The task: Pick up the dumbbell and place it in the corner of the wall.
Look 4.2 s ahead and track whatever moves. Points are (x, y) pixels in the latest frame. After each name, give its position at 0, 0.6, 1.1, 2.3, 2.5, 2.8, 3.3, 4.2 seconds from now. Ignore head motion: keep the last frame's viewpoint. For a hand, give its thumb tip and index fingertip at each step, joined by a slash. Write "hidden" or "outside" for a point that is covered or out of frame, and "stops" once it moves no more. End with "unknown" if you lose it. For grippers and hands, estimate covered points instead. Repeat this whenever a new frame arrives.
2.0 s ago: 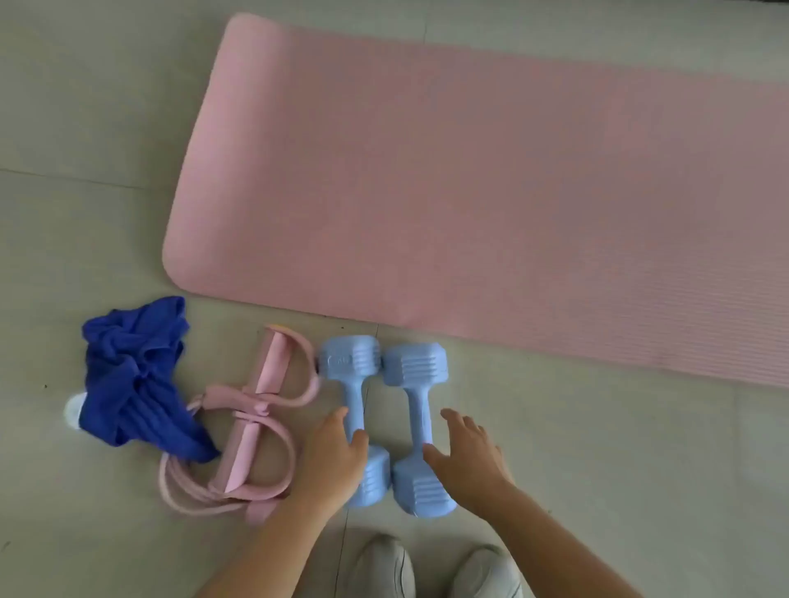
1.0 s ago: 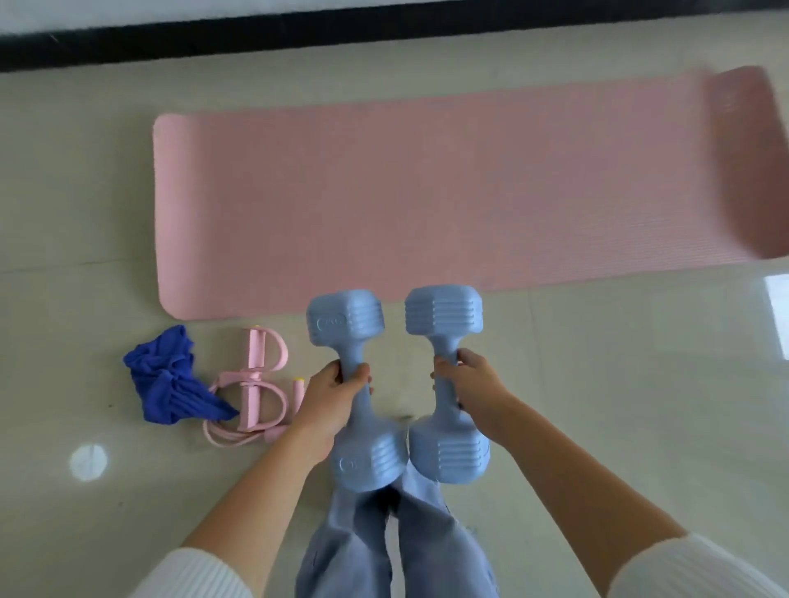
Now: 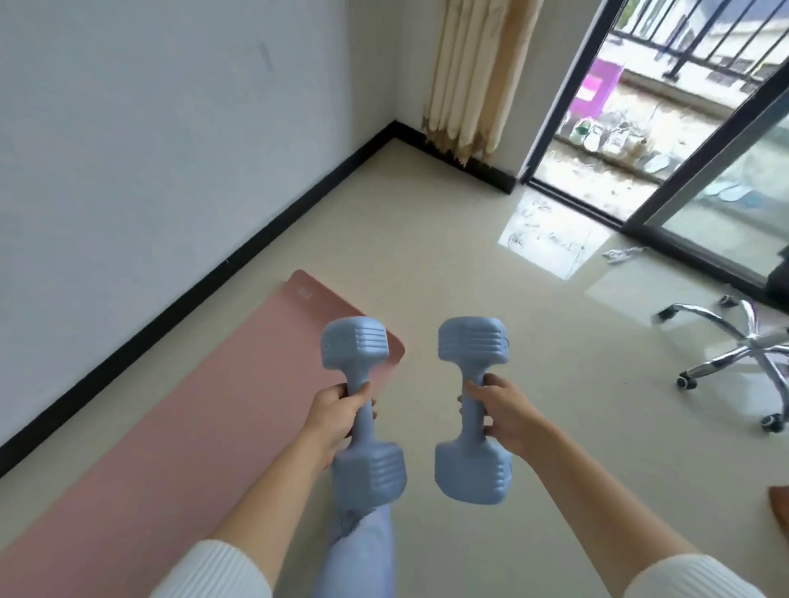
light blue dumbbell: (362, 411) (474, 160) (518, 82) (469, 183) (465, 182) (462, 185) (467, 178) (466, 179)
light blue dumbbell: (473, 409) (529, 176) (557, 104) (485, 196) (481, 192) stops
left hand: (372, 386)/(374, 399) (485, 149)/(484, 158) (527, 76)/(525, 84) (473, 182)/(471, 185) (470, 180)/(468, 184) (465, 183)/(461, 184) stops
right hand: (465, 385)/(461, 389) (526, 164)/(526, 166) (555, 95)/(552, 100) (485, 191)/(485, 193) (481, 187)/(481, 189) (478, 191)/(477, 189) (478, 192)/(477, 196) (473, 192)/(475, 200)

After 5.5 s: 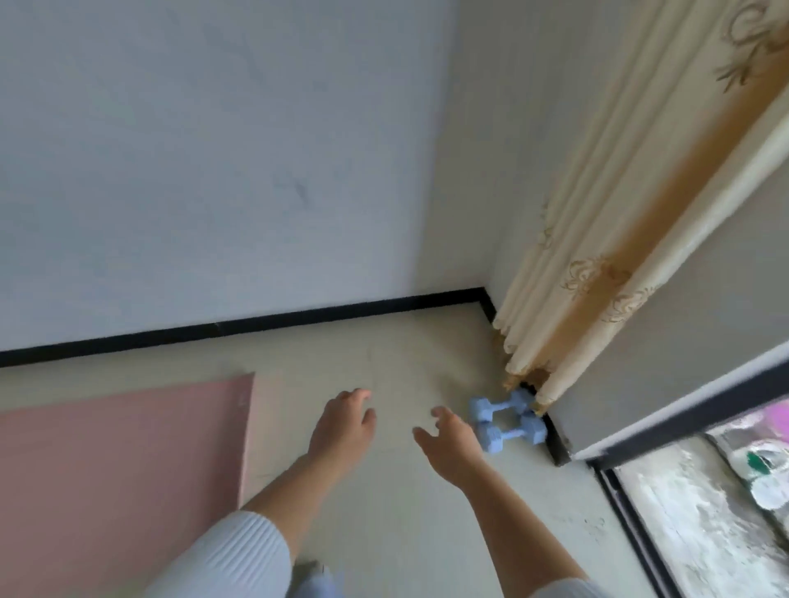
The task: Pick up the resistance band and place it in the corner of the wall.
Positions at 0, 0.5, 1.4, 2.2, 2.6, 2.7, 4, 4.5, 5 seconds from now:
left hand: (367, 405)/(367, 390) outside outside outside outside outside outside outside outside
right hand: (415, 425)/(431, 410) outside outside outside outside outside outside outside outside

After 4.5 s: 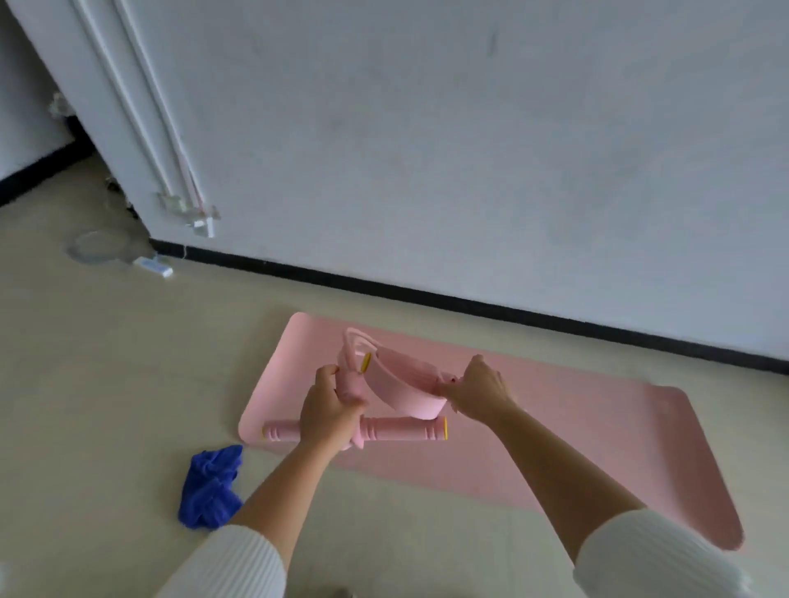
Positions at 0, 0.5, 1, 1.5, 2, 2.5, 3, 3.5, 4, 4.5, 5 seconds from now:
pink pedal resistance band: (388, 392) outside outside outside outside outside outside outside outside outside outside
left hand: (363, 398)/(346, 371) outside/(782, 401) outside outside outside outside outside outside outside outside outside
right hand: (435, 380)/(464, 381) outside outside outside outside outside outside outside outside outside outside

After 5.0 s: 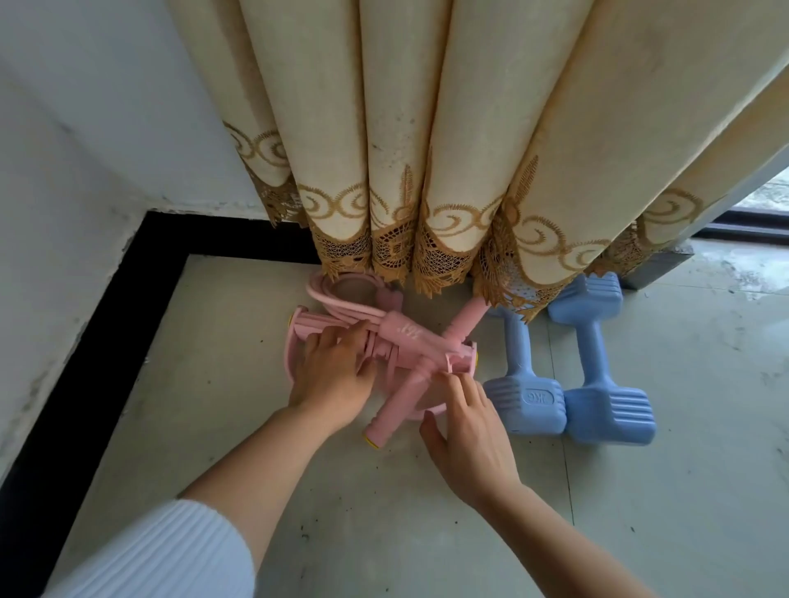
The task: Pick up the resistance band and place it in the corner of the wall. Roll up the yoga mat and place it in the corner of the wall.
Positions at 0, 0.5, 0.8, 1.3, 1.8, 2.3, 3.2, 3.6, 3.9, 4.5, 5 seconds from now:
pink pedal resistance band: (394, 351) (378, 344) stops
left hand: (372, 353)/(372, 314) (110, 281)/(176, 211) unknown
right hand: (428, 425)/(433, 385) (350, 339)/(373, 247) unknown

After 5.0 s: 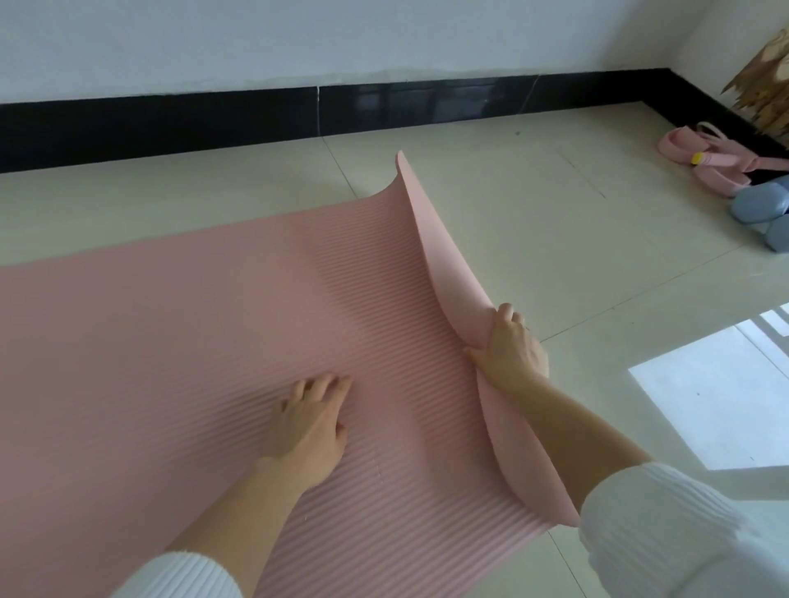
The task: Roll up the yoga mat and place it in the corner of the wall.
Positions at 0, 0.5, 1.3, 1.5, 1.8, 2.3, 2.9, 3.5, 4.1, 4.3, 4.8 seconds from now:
pink yoga mat: (259, 395) (284, 395) (331, 374) (314, 378) (270, 396) (202, 438) (94, 476) outside outside outside outside
left hand: (342, 414)/(349, 363) (391, 356)/(390, 321) (416, 335)/(410, 313) (391, 350)/(394, 331) (358, 352)/(351, 348) (290, 361)/(283, 367) (159, 451)/(147, 357) outside outside outside outside/(6, 463)
right hand: (474, 344)/(499, 319) (438, 378)/(438, 325) (435, 349)/(447, 327) (414, 352)/(420, 339) (408, 345)/(401, 328) (351, 357)/(354, 373) (254, 369)/(252, 394) (22, 390)/(15, 405) outside outside/(9, 480) (114, 439)/(128, 433)

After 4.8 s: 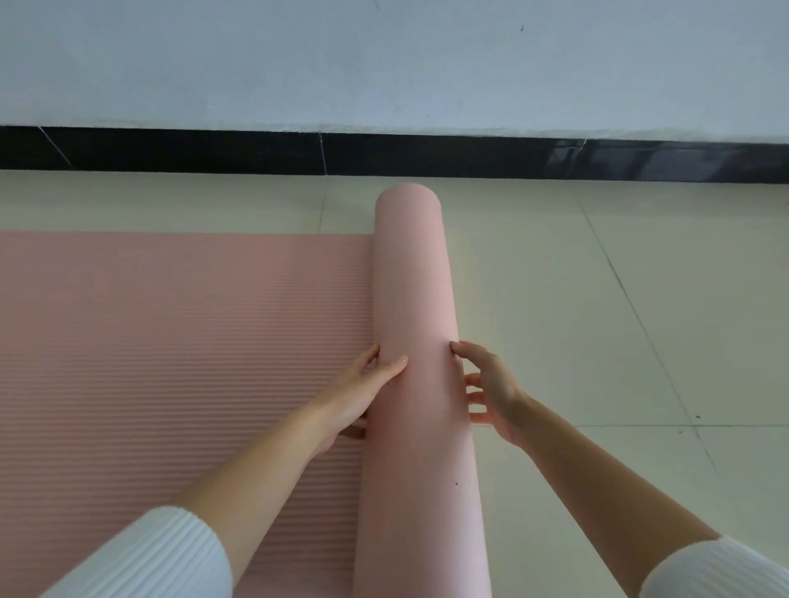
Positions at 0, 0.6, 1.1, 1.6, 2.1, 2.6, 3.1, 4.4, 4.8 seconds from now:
pink yoga mat: (333, 388) (473, 391) (447, 395) (372, 400) (291, 395) (214, 391) (144, 387) (362, 393) (483, 396)
left hand: (410, 357)/(391, 340) (569, 378)/(538, 349) (481, 385)/(458, 348) (406, 390)/(375, 348) (343, 369)/(332, 374) (211, 370)/(233, 364) (154, 364)/(142, 329) (405, 362)/(386, 345) (540, 373)/(495, 349)
right hand: (453, 348)/(445, 351) (604, 357)/(599, 360) (550, 328)/(545, 340) (467, 314)/(475, 333) (344, 290)/(352, 312) (262, 303)/(254, 306) (212, 312)/(211, 291) (416, 308)/(446, 307) (536, 309)/(570, 305)

